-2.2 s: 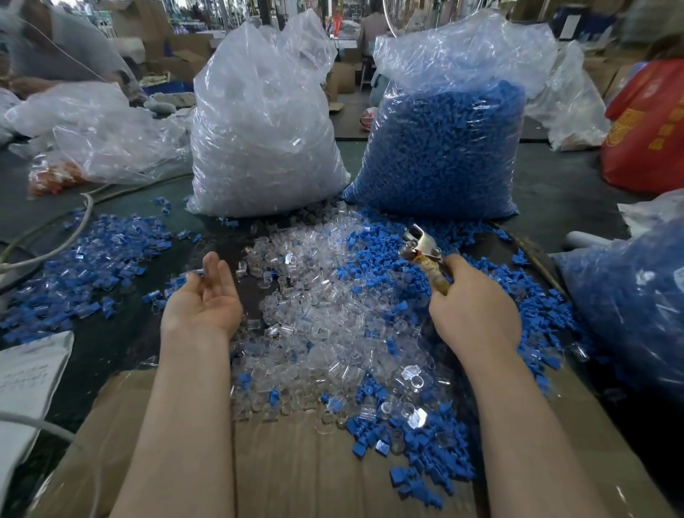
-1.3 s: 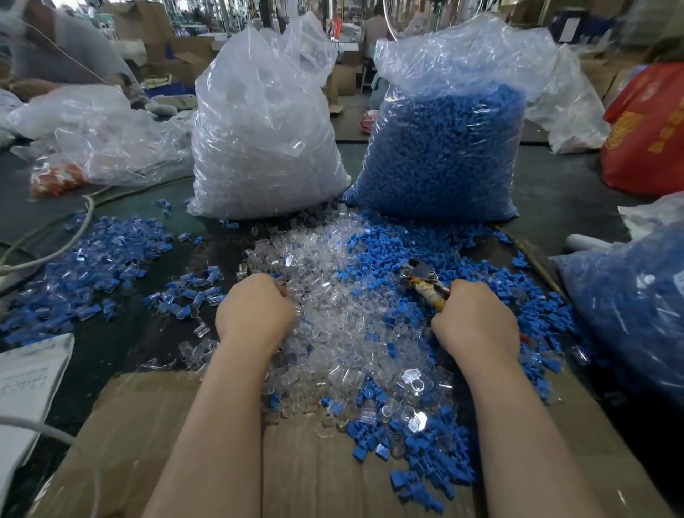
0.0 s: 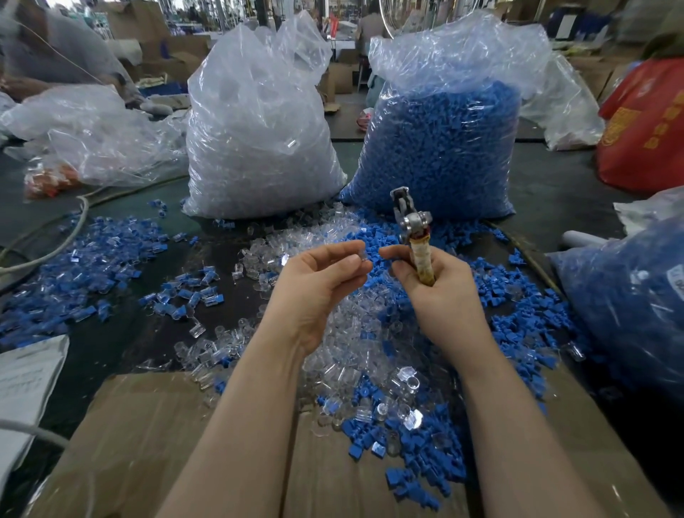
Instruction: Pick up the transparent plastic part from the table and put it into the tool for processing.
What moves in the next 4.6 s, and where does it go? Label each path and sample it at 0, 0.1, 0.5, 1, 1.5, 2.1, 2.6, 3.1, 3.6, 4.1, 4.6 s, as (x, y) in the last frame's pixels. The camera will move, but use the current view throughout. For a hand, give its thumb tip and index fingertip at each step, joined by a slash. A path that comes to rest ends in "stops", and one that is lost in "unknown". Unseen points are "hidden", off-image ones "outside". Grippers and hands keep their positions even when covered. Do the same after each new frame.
metal pliers with taped handle: (418, 237) (419, 238) (426, 231) (417, 233) (409, 234) (400, 241) (398, 245) (396, 265) (390, 272) (388, 275) (422, 260)
small transparent plastic part: (362, 256) (364, 256) (368, 256) (370, 254) (370, 252) (368, 251) (367, 252) (353, 237) (354, 242) (356, 246) (247, 238)
small blue plastic part: hidden hidden (378, 258) (377, 255) (376, 253) (375, 254) (373, 254) (359, 243) (360, 247) (360, 249) (251, 240)
left hand: (359, 263)/(363, 249) (359, 261)/(364, 248) (362, 258)/(366, 249) (367, 258)/(373, 249) (377, 265)/(373, 246) (373, 265)/(372, 249) (371, 265)/(373, 250) (359, 254)/(350, 235) (360, 255)/(351, 236) (362, 258)/(351, 237) (245, 235)/(254, 235)
right hand: (393, 259)/(381, 257) (393, 260)/(381, 253) (382, 255)/(389, 255) (382, 252)/(384, 256) (380, 254)/(383, 259) (380, 258)/(380, 261) (381, 260)/(380, 262) (390, 285)/(391, 283) (391, 293)/(387, 288) (402, 300)/(391, 296) (426, 279)/(427, 280)

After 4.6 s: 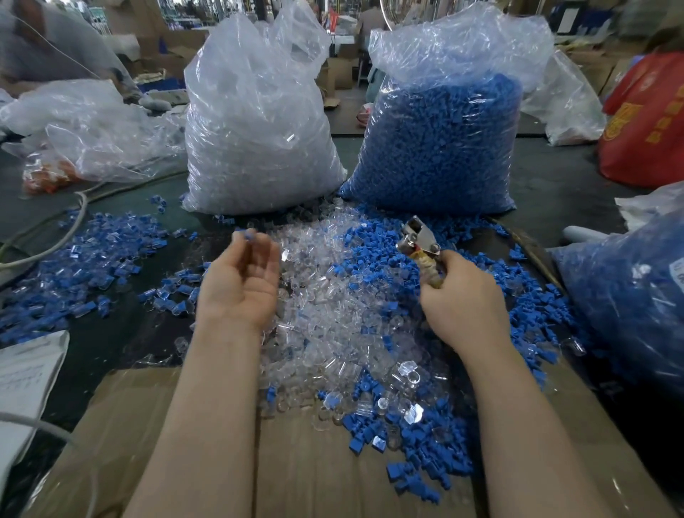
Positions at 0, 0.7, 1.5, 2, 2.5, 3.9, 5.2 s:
metal pliers with taped handle: (423, 256) (433, 279) (426, 280) (434, 234) (439, 226) (410, 234) (402, 246)
small transparent plastic part: hidden hidden hidden hidden (357, 249) (376, 242) (358, 234)
small blue plastic part: hidden hidden hidden hidden hidden (383, 246) (365, 240)
left hand: (245, 231)/(254, 231) (249, 247)/(256, 242) (268, 285)/(275, 290) (335, 247)/(340, 248) (373, 264)/(364, 239) (384, 257)/(380, 236) (366, 247)/(358, 228)
right hand: (428, 275)/(428, 276) (442, 300)/(453, 299) (439, 306)/(449, 303) (415, 253)/(417, 257) (403, 244)/(406, 245) (386, 250)/(390, 257) (382, 270)/(385, 267)

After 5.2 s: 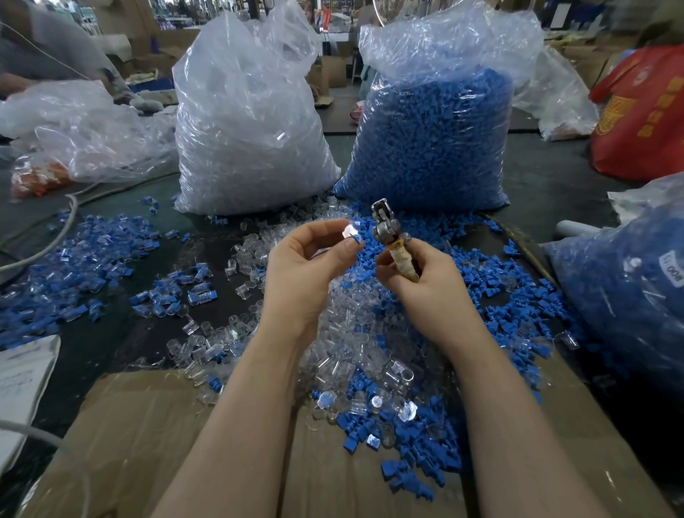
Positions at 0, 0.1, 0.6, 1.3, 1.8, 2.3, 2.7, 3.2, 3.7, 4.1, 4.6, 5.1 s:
metal pliers with taped handle: (394, 244) (392, 249) (399, 236) (399, 236) (385, 263) (383, 267) (382, 268) (391, 263) (425, 267) (424, 279) (414, 280) (406, 281)
small transparent plastic part: (349, 232) (348, 230) (364, 245) (357, 240) (346, 231) (350, 234) (349, 236) (283, 224) hidden hidden hidden hidden
small blue plastic part: (357, 238) (356, 236) (370, 249) (362, 243) (352, 236) (354, 240) (354, 241) (287, 227) hidden hidden hidden hidden
left hand: (357, 245)/(350, 226) (355, 244)/(348, 226) (370, 256)/(369, 239) (365, 251)/(361, 230) (353, 245)/(345, 224) (353, 248)/(345, 228) (353, 249)/(345, 229) (286, 232)/(291, 227) (180, 272)/(191, 264) (251, 267)/(256, 257) (263, 288)/(270, 284) (341, 273)/(340, 257)
right hand: (375, 267)/(378, 264) (375, 272)/(377, 270) (375, 249)/(381, 260) (375, 253)/(380, 264) (368, 281)/(373, 278) (373, 286)/(375, 285) (383, 286)/(380, 289) (392, 278)/(397, 277) (436, 283)/(445, 277) (437, 299)/(448, 294) (428, 296)/(436, 297) (416, 293)/(419, 292)

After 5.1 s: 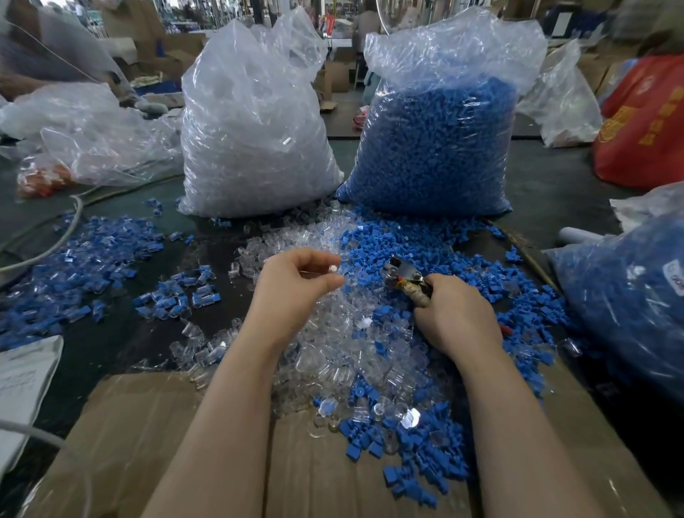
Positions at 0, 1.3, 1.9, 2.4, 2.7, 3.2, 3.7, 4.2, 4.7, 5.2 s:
metal pliers with taped handle: (408, 286) (407, 248) (398, 253) (415, 242) (418, 237) (407, 241) (404, 244) (400, 246) (398, 265) (391, 272)
small transparent plastic part: (335, 269) (368, 255) (364, 255) (356, 248) (362, 249) (366, 248) (367, 249) (366, 250) (351, 242) (355, 242)
small blue plastic part: hidden (377, 257) (370, 259) (377, 255) (379, 253) (372, 253) (374, 252) (373, 252) (358, 248) (361, 247)
left hand: (343, 277)/(343, 261) (372, 265)/(372, 250) (365, 261)/(366, 249) (359, 256)/(359, 244) (363, 257)/(366, 248) (366, 258)/(370, 246) (371, 262)/(373, 244) (371, 261)/(370, 244) (360, 255)/(353, 234) (361, 257)/(352, 236)
right hand: (418, 298)/(421, 297) (380, 258)/(376, 256) (371, 264)/(373, 251) (381, 254)/(385, 253) (381, 251)/(384, 249) (377, 251)/(381, 252) (379, 253)/(381, 257) (376, 255)/(378, 256) (387, 276)/(387, 274) (383, 286)/(382, 282)

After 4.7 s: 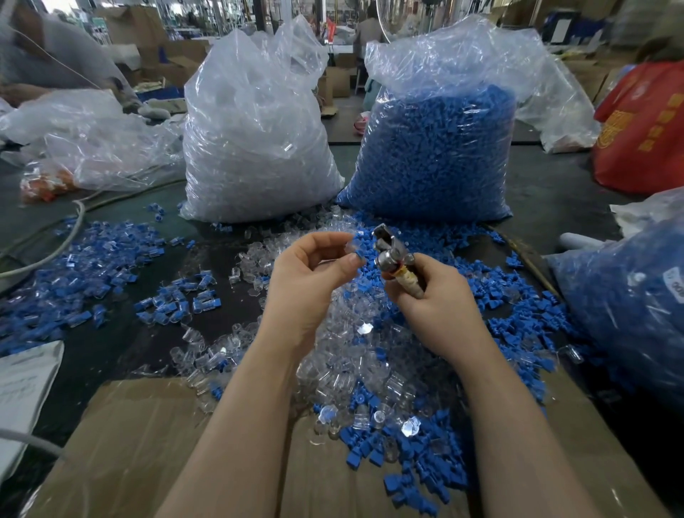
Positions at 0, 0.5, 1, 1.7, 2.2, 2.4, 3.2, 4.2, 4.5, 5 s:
metal pliers with taped handle: (399, 270) (391, 278) (390, 281) (421, 272) (417, 289) (419, 291) (423, 267) (408, 258) (402, 261) (402, 259)
small transparent plastic part: (352, 248) (356, 248) (357, 251) (205, 266) hidden hidden hidden hidden hidden hidden
small blue plastic part: (358, 254) (361, 253) (362, 255) (210, 268) hidden hidden hidden hidden hidden hidden
left hand: (361, 261)/(353, 240) (362, 262)/(352, 241) (362, 263)/(354, 241) (203, 261)/(211, 261) (212, 263)/(220, 258) (265, 275)/(272, 266) (292, 275)/(295, 271) (368, 280)/(359, 264) (369, 283)/(366, 268) (375, 280)/(369, 266)
right hand: (387, 281)/(387, 280) (383, 291)/(383, 287) (397, 297)/(386, 292) (427, 286)/(432, 290) (422, 302)/(432, 299) (421, 309)/(435, 302) (420, 282)/(424, 272) (378, 267)/(386, 269) stops

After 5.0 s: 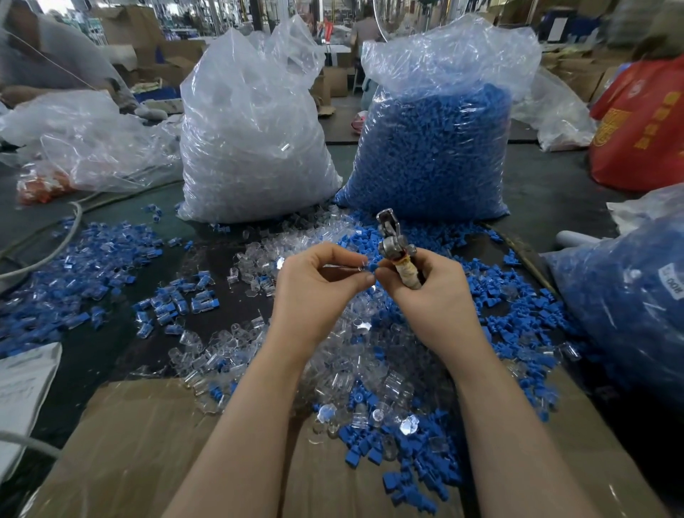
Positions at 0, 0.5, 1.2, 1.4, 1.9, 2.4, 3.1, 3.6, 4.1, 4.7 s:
metal pliers with taped handle: (401, 258) (400, 258) (394, 273) (389, 278) (389, 279) (389, 280) (416, 277) (420, 291) (417, 289) (432, 276)
small transparent plastic part: (363, 268) (366, 263) (350, 245) (355, 246) (359, 250) (358, 250) (193, 275) hidden hidden hidden
small blue plastic part: (371, 268) (373, 265) (356, 250) (360, 251) (363, 254) (362, 254) (196, 277) hidden hidden hidden
left hand: (374, 279)/(367, 266) (372, 269)/(366, 262) (356, 257)/(346, 246) (359, 261)/(345, 249) (362, 264)/(348, 251) (360, 261)/(346, 251) (189, 274)/(196, 264) (256, 261)/(260, 258) (291, 301)/(298, 298) (304, 294)/(292, 305)
right hand: (374, 268)/(380, 268) (375, 267)/(380, 269) (377, 285)/(380, 281) (372, 290)/(378, 288) (380, 292)/(376, 284) (390, 296)/(382, 292) (422, 288)/(427, 292) (424, 304)/(436, 298) (420, 300)/(430, 300) (428, 284)/(443, 292)

